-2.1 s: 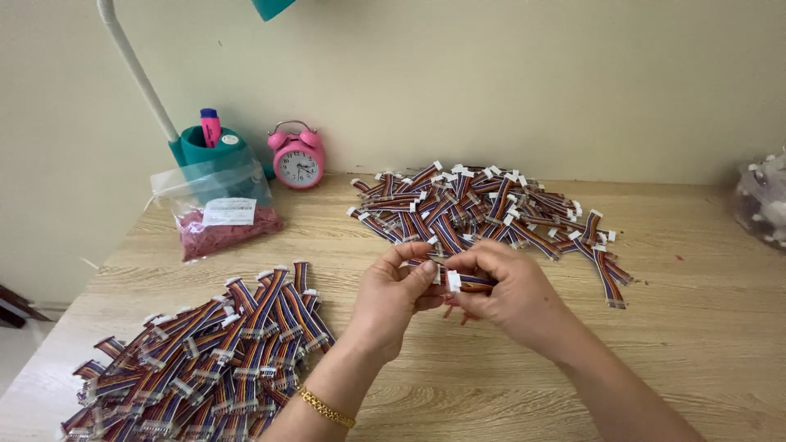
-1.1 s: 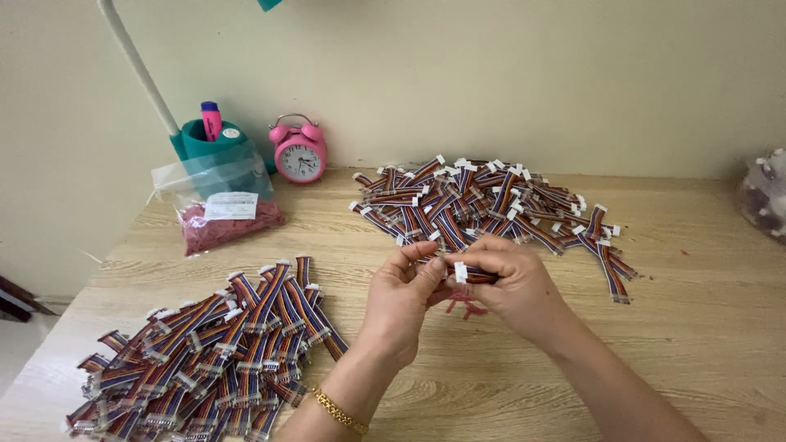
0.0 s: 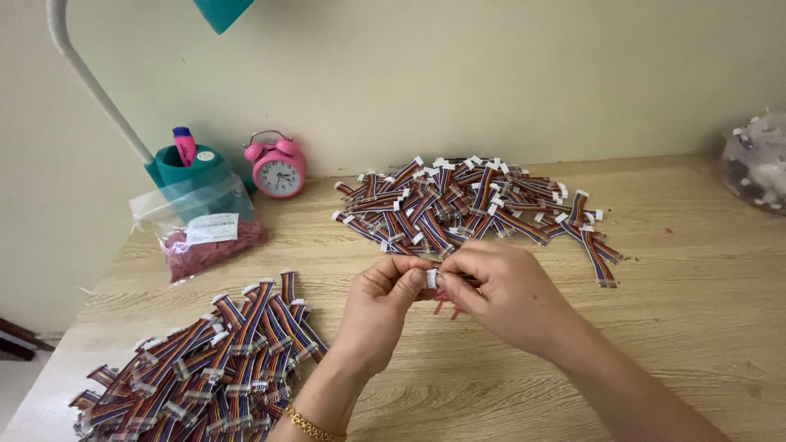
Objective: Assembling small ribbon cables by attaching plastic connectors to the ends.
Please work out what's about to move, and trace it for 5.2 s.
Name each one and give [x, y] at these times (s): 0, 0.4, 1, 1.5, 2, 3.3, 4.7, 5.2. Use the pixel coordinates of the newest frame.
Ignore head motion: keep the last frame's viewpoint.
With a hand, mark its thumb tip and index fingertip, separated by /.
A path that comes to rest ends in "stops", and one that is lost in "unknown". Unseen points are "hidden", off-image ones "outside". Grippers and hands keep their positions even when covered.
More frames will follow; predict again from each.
ribbon cable with large white connector: [447, 280] [445, 278] [444, 270] [469, 231] [466, 261] [464, 246] [465, 296] [466, 271]
striped ribbon cable: [438, 281] [438, 277] [435, 271] [404, 243] hidden [263, 326] stops
striped ribbon cable: hidden hidden hidden [421, 265] [421, 265] [426, 241] [415, 238] [417, 244]
left hand: [423, 272]/[428, 269] [416, 266]/[423, 263] [415, 260]/[419, 254] [350, 231]/[359, 225] [276, 253]/[273, 240] [419, 277]/[420, 270] [379, 252]/[383, 241] [383, 257]/[386, 244]
right hand: [443, 277]/[446, 290] [441, 276]/[447, 285] [439, 271]/[440, 284] [475, 239]/[464, 245] [460, 284]/[460, 274] [431, 264]/[434, 246] [463, 315]/[466, 306] [443, 293]/[438, 286]

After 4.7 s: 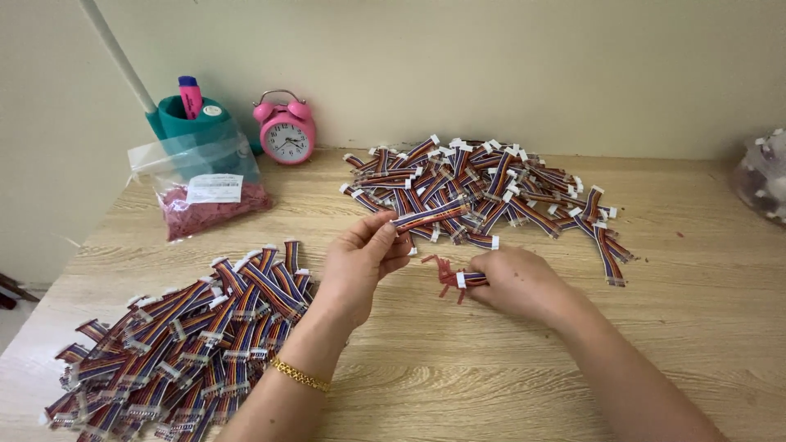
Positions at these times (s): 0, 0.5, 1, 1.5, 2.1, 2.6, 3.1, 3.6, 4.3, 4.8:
ribbon cable with large white connector: [473, 280] [484, 253] [483, 240] [479, 247] [475, 251] [497, 254] [480, 259] stops
striped ribbon cable: [430, 216] [431, 222] [457, 250] [469, 276] [454, 263] [456, 253] stops
small red plastic clip: hidden [457, 272] [450, 255] hidden hidden [464, 252] [448, 258] [447, 263] [447, 262] [443, 256]
left hand: [391, 227]/[395, 217] [395, 232]/[399, 220] [446, 254]/[455, 240] [452, 263]/[453, 272] [441, 243]/[445, 254] [435, 255]/[443, 237] [439, 256]/[433, 232] [441, 262]/[439, 237] [439, 260]/[437, 238] [438, 257]/[438, 239]
right hand: [469, 299]/[473, 290] [457, 273]/[452, 266] [463, 252]/[454, 258] [457, 257]/[460, 241] [448, 262]/[447, 240] [467, 271]/[462, 246] [450, 278]/[446, 251] [449, 276]/[444, 258] [451, 279]/[442, 254] [446, 277]/[437, 247]

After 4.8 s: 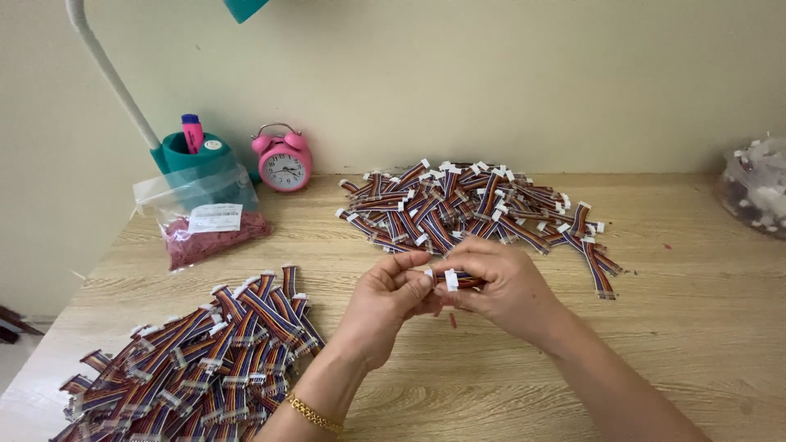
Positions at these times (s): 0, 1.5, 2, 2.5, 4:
ribbon cable with large white connector: [465, 281] [453, 275] [453, 280] [450, 277] [532, 211]
striped ribbon cable: [443, 277] [434, 272] [443, 277] [440, 274] [418, 279]
left hand: [429, 279]/[429, 261] [419, 271]/[421, 266] [429, 276]/[434, 270] [429, 274]/[435, 267] [391, 266]/[399, 253]
right hand: [436, 298]/[426, 269] [455, 277]/[453, 277] [457, 280]/[462, 288] [451, 278]/[455, 286] [540, 221]/[530, 223]

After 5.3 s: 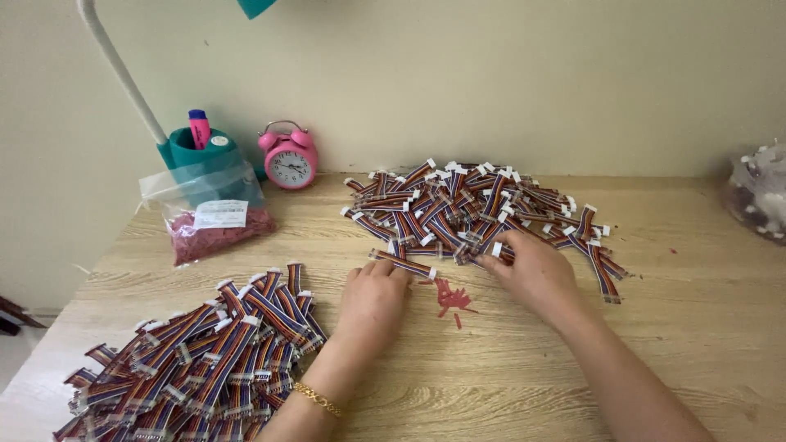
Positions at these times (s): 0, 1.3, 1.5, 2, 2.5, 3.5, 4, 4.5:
ribbon cable with large white connector: [506, 252] [487, 259] [466, 274] [465, 268] [441, 280] [458, 271] [457, 278] [458, 282]
striped ribbon cable: [403, 264] [424, 219] [405, 217] [406, 222] [417, 229] [451, 248] [455, 247] [439, 279]
striped ribbon cable: hidden [430, 278] [430, 278] [436, 268] [477, 258] [477, 258] [477, 258] hidden
left hand: [408, 288]/[405, 287] [393, 249]/[394, 236] [378, 247]/[378, 235] [379, 249]/[379, 237] [381, 249]/[383, 236] [424, 261]/[427, 255] [423, 259]/[429, 263] [429, 264]/[439, 278]
right hand: [481, 265]/[494, 246] [463, 261]/[454, 247] [463, 279]/[441, 255] [470, 269]/[447, 257] [439, 288]/[435, 279] [431, 272]/[425, 287] [430, 286]/[424, 284] [434, 294]/[439, 263]

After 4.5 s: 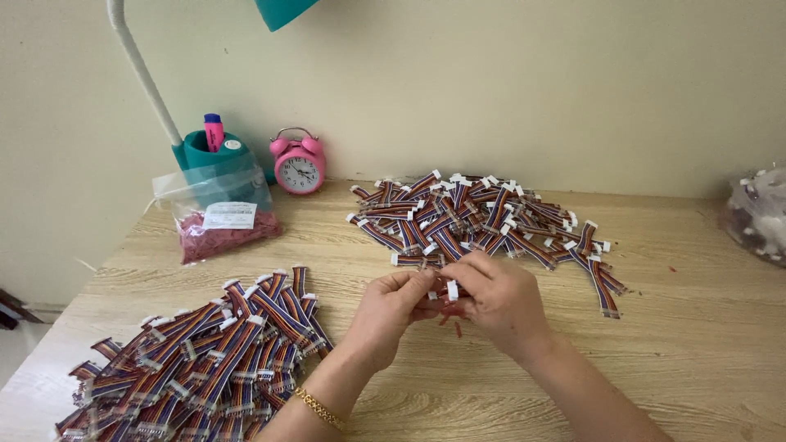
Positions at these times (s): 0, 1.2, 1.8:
ribbon cable with large white connector: [461, 291] [480, 285] [466, 296]
left hand: [432, 272]/[442, 286] [429, 280]/[437, 274] [435, 287]/[426, 266]

